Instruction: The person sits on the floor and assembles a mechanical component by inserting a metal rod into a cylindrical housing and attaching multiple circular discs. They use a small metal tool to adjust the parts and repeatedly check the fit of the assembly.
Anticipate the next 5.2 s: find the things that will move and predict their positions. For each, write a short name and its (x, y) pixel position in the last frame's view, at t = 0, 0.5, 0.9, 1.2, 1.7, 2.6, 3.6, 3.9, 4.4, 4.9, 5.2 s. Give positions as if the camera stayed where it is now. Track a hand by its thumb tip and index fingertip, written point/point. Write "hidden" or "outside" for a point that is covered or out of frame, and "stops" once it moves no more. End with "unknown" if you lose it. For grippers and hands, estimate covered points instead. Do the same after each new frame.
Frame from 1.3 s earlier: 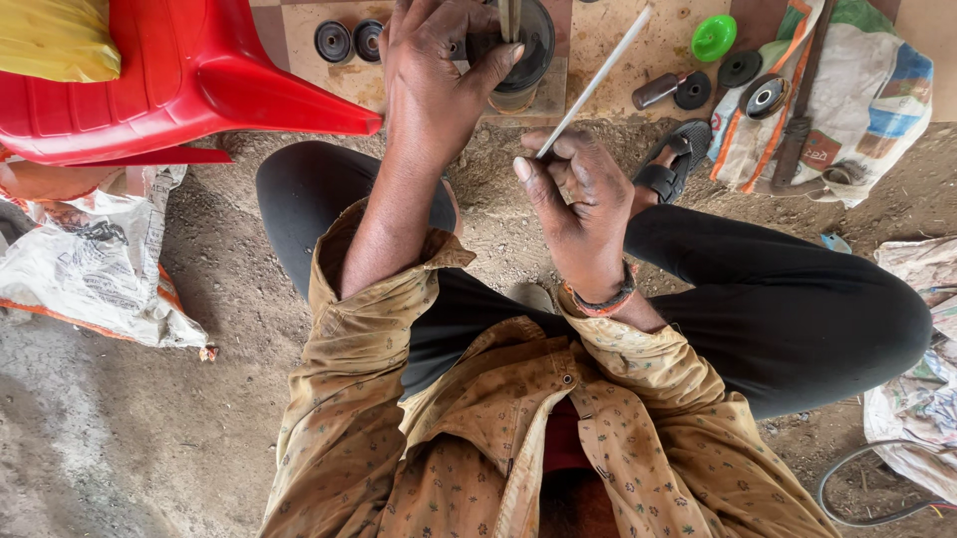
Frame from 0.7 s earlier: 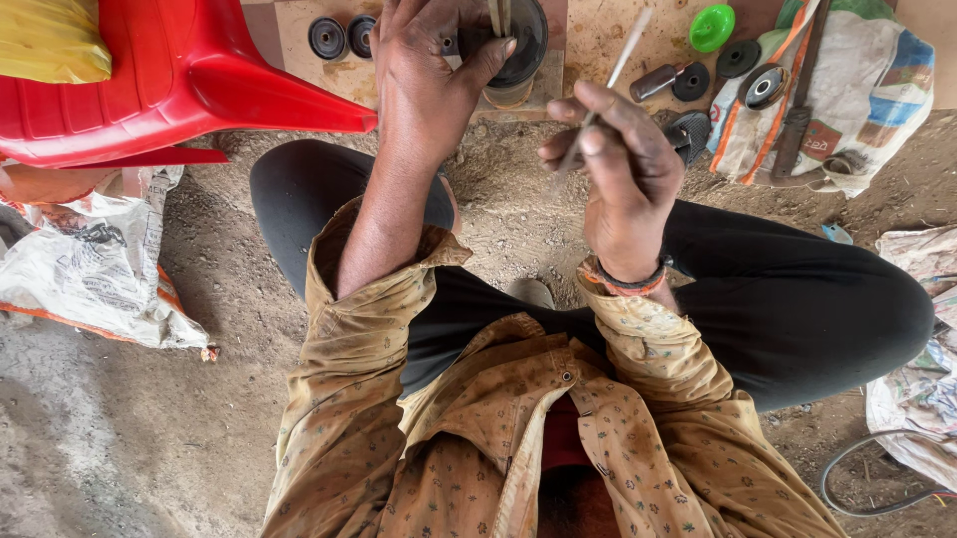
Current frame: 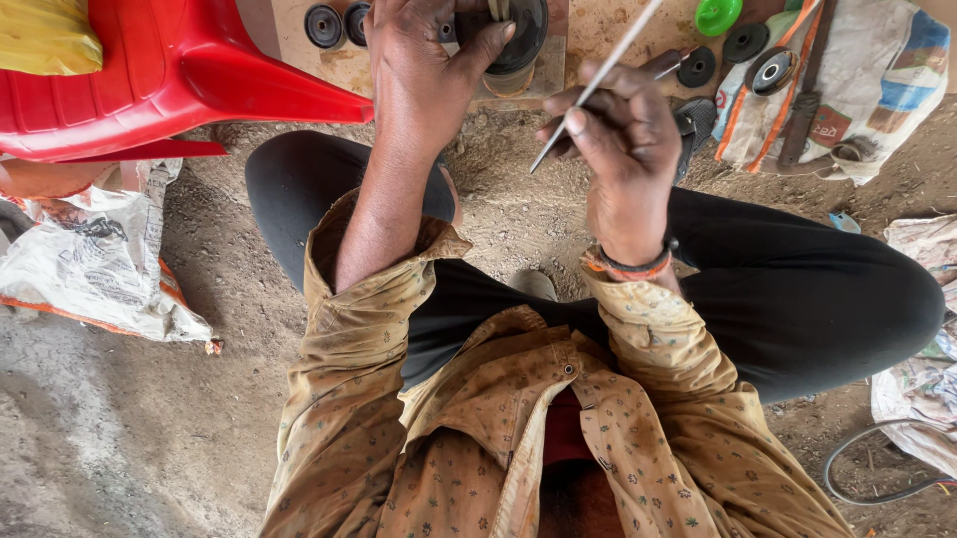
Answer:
thin metal rod tool: (594, 84) (552, 77) (540, 79) (536, 79) (527, 82) (552, 68) (541, 79) (531, 90) (527, 91) (627, 68) (687, 147)
left hand: (509, 27)/(487, 7) (510, 31)/(484, 17) (509, 34)/(483, 17) (507, 33)/(481, 21) (512, 32)/(486, 22) (513, 35)/(480, 15) (492, 37)/outside (498, 30)/(481, 22) (494, 30)/(476, 21) (494, 35)/(479, 23) (497, 41)/(492, 18)
right hand: (573, 112)/(588, 72) (549, 109)/(546, 92) (542, 106)/(540, 87) (534, 105)/(531, 88) (528, 101)/(526, 84) (548, 89)/(547, 73) (541, 98)/(538, 80) (530, 102)/(529, 90) (527, 109)/(524, 99) (644, 71)/(640, 69) (691, 128)/(680, 128)

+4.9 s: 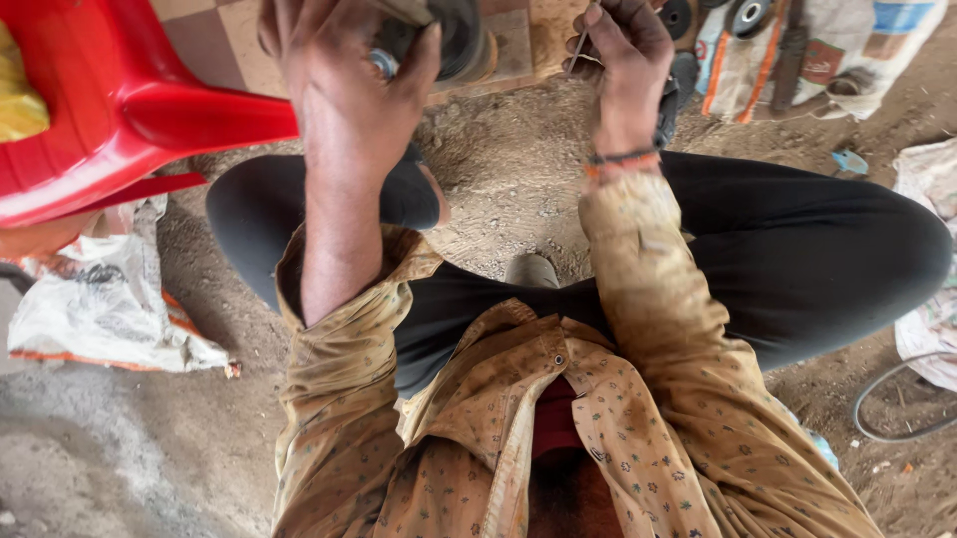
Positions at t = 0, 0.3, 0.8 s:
thin metal rod tool: (583, 36) (666, 104) (709, 53)
dark cylindrical housing with long shaft: (441, 37) (435, 25) (448, 15)
right hand: (600, 37)/(597, 35) (667, 84)/(656, 85) (656, 12)/outside

